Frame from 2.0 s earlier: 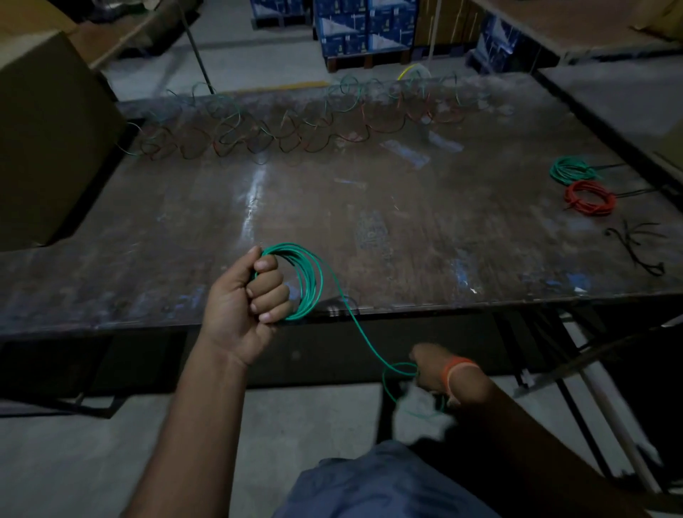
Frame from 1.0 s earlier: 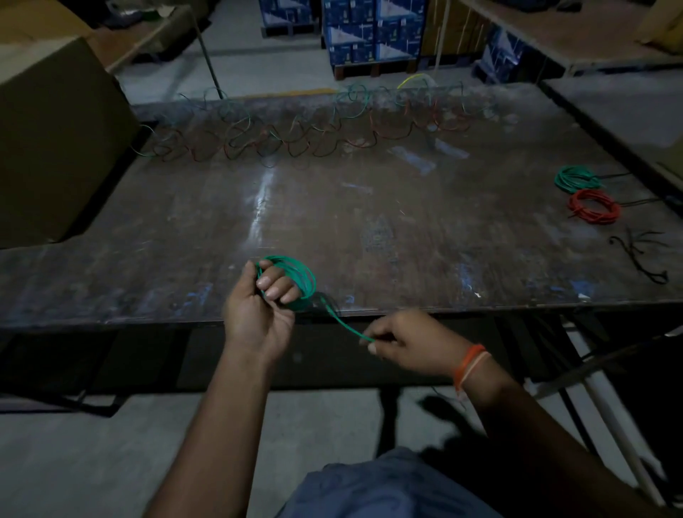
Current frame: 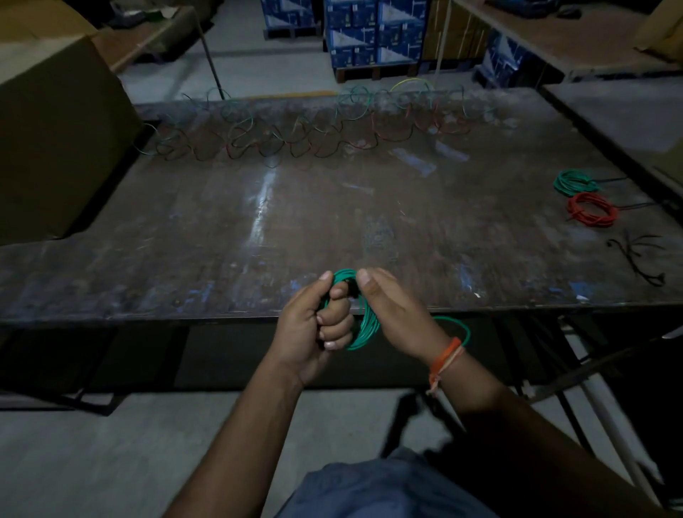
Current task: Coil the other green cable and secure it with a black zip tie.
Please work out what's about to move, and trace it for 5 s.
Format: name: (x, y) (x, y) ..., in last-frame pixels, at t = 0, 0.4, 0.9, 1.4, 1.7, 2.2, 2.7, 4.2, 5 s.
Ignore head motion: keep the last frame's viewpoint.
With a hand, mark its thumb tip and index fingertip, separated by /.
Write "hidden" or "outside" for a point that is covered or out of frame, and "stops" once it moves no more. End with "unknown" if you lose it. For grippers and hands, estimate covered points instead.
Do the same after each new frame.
green cable: (352, 309) (347, 306) (274, 269) (284, 278) (278, 297) (321, 274) (438, 214) (456, 204) (463, 213)
left hand: (330, 274)/(336, 296) (323, 276)/(350, 289) (241, 253)/(250, 259) (281, 259)/(291, 289) (263, 270)/(278, 296) (301, 240)/(303, 260) (426, 181)/(430, 193) (441, 187)/(449, 192) (450, 190)/(465, 196)
right hand: (358, 271)/(351, 297) (359, 269)/(353, 295) (343, 326)/(348, 330) (301, 278)/(303, 280) (292, 250)/(294, 251) (362, 249)/(361, 249) (452, 212)/(451, 209) (481, 213)/(487, 207) (464, 219)/(461, 213)

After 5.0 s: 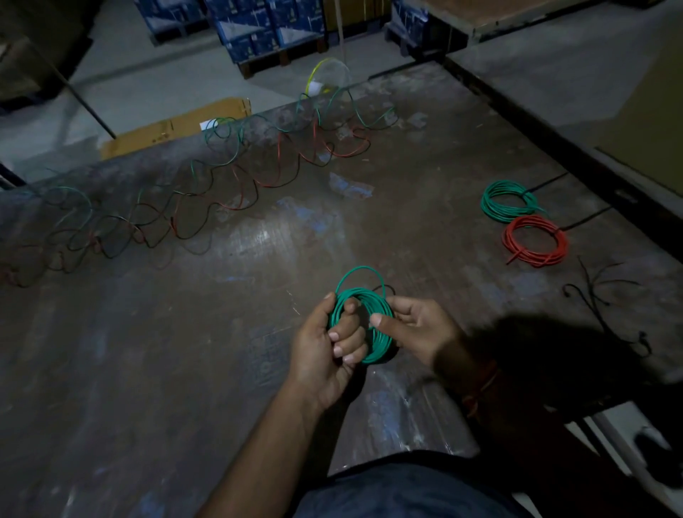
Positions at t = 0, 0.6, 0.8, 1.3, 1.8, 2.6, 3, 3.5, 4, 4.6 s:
green cable: (363, 323) (376, 322) (385, 316) (392, 309) (399, 308) (470, 313) (473, 316) (452, 312) (423, 314) (391, 319)
black zip tie: (592, 308) (592, 308) (592, 308) (592, 308) (592, 308) (592, 308) (545, 308) (488, 308) (478, 305) (457, 284)
left hand: (335, 294)/(352, 311) (352, 290)/(373, 305) (356, 284)/(375, 299) (365, 281)/(370, 284) (379, 293)/(386, 275) (450, 288)/(468, 283) (452, 290)/(473, 286) (430, 287)/(451, 288) (400, 290)/(417, 293) (368, 300)/(384, 296)
right hand: (370, 320)/(362, 314) (383, 311)/(375, 277) (391, 303)/(378, 280) (411, 284)/(393, 274) (420, 288)/(403, 278) (548, 302)/(542, 299) (548, 311)/(561, 304) (492, 314)/(487, 312) (488, 315)/(483, 301) (466, 272)/(466, 263)

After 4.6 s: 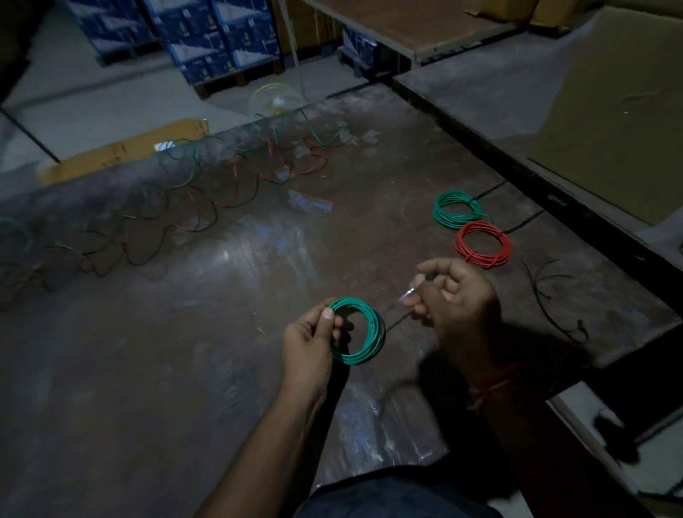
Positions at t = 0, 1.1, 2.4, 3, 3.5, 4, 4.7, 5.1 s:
green cable: (354, 330) (212, 427) (216, 418) (357, 355) (399, 359) (421, 354) stops
black zip tie: (413, 290) (193, 433) (181, 379) (328, 315) (399, 294) (412, 313) (422, 313) (422, 313)
left hand: (331, 314)/(346, 308) (188, 397)/(201, 394) (208, 375)/(204, 389) (332, 315)/(340, 321) (371, 320)/(384, 327) (400, 317)/(408, 333) (404, 324)/(407, 338) (404, 325)/(408, 338)
right hand: (420, 279)/(419, 270) (208, 379)/(208, 388) (204, 412)/(219, 367) (354, 331)/(357, 328) (385, 312)/(395, 307) (433, 310)/(420, 299) (431, 321)/(417, 305) (429, 319)/(417, 305)

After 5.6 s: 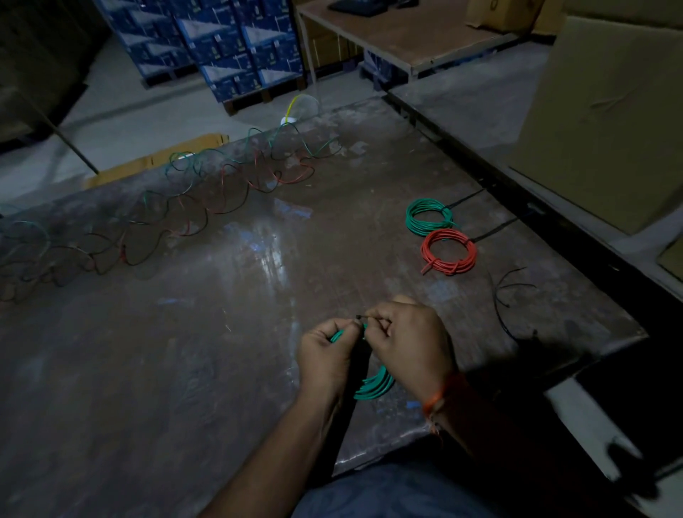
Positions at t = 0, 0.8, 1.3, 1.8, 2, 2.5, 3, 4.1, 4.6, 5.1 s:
green cable: (369, 365) (370, 367) (369, 366) (363, 361) (359, 360) (359, 364) (362, 368) (368, 369) (378, 377) (381, 377)
black zip tie: (362, 318) (363, 319) (365, 320) (359, 319) (355, 317) (350, 317) (351, 317) (364, 308) (371, 313) (378, 312)
left hand: (361, 325)/(364, 333) (367, 329)/(370, 331) (363, 324)/(371, 324) (357, 323)/(356, 337) (350, 323)/(356, 331) (352, 325)/(362, 326) (359, 325)/(364, 328) (359, 322)/(366, 344) (374, 330)/(369, 361) (376, 328)/(366, 358)
right hand: (371, 320)/(372, 319) (373, 321)/(377, 325) (375, 318)/(374, 322) (367, 321)/(371, 320) (363, 322)/(366, 318) (357, 318)/(359, 313) (359, 322)/(358, 322) (367, 277)/(366, 281) (373, 280)/(370, 287) (387, 278)/(381, 285)

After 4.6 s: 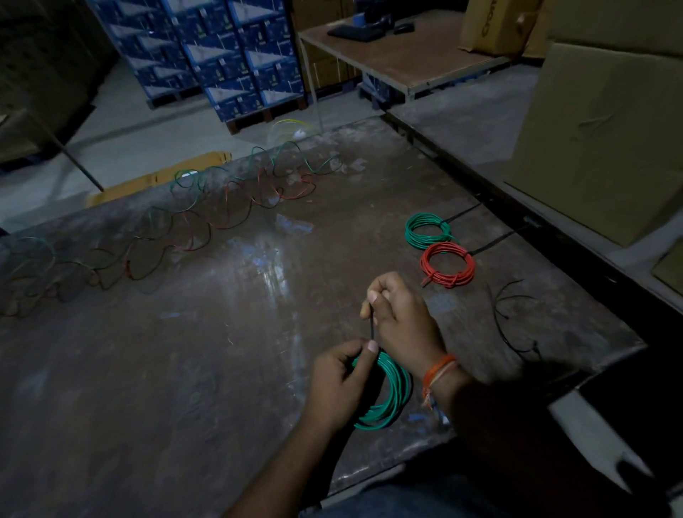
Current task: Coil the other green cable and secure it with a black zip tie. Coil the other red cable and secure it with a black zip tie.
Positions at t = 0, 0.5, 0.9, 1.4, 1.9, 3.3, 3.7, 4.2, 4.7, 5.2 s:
green cable: (380, 390) (384, 391) (382, 389) (379, 386) (375, 350) (381, 246) stops
black zip tie: (372, 326) (380, 325) (378, 325) (372, 320) (342, 298) (352, 249) (343, 247) stops
red cable: (130, 269) (130, 269) (130, 269) (130, 269) (130, 269) (130, 269) (130, 269) (130, 269) (27, 272) outside
left hand: (376, 342)/(371, 374) (378, 340)/(369, 371) (376, 340)/(371, 371) (370, 340)/(371, 369) (355, 313)/(368, 335) (337, 241)/(333, 254) (239, 248)/(236, 252) (180, 252)/(173, 245) (149, 278)/(143, 276) (139, 383)/(137, 368)
right hand: (374, 293)/(371, 300) (388, 291)/(382, 298) (383, 289)/(378, 294) (379, 287)/(378, 287) (392, 342)/(393, 320) (370, 212)/(378, 214) (283, 241)/(287, 234) (221, 206)/(233, 190) (182, 253)/(191, 245) (216, 336)/(216, 343)

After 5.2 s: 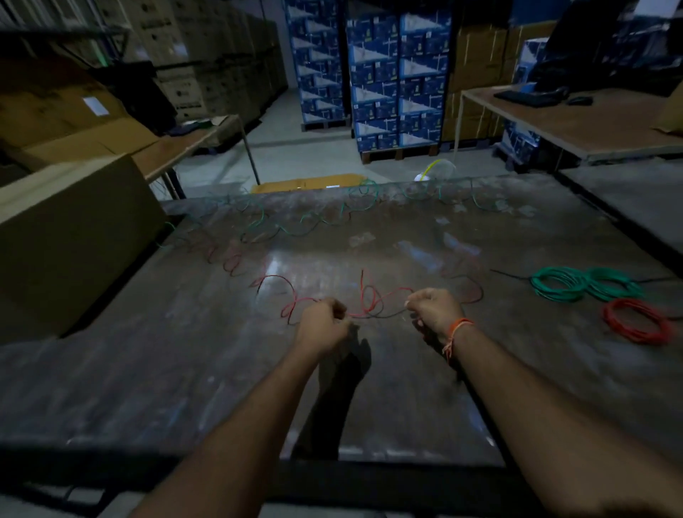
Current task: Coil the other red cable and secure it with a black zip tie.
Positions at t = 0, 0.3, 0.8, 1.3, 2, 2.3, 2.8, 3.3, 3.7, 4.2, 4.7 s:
red cable: (320, 304) (339, 353) (337, 369) (320, 374) (305, 399) (317, 482) outside (410, 516) outside outside outside
left hand: (349, 319)/(343, 309) (353, 402)/(370, 383) (317, 401)/(306, 362) (266, 343)/(260, 313) (245, 415)/(257, 395) (277, 512)/outside (331, 470)/(336, 406) (313, 411)/(319, 393) (347, 465)/(351, 436) (357, 488)/(364, 466) (349, 496)/(350, 511)
right hand: (406, 308)/(408, 312) (434, 375)/(425, 379) (460, 385)/(464, 349) (417, 361)/(404, 367) (388, 429)/(371, 417) (399, 464)/(375, 443) (423, 503)/(392, 508) (428, 497)/(408, 509) (396, 484)/(406, 416) (388, 488)/(384, 483) outside/(393, 462)

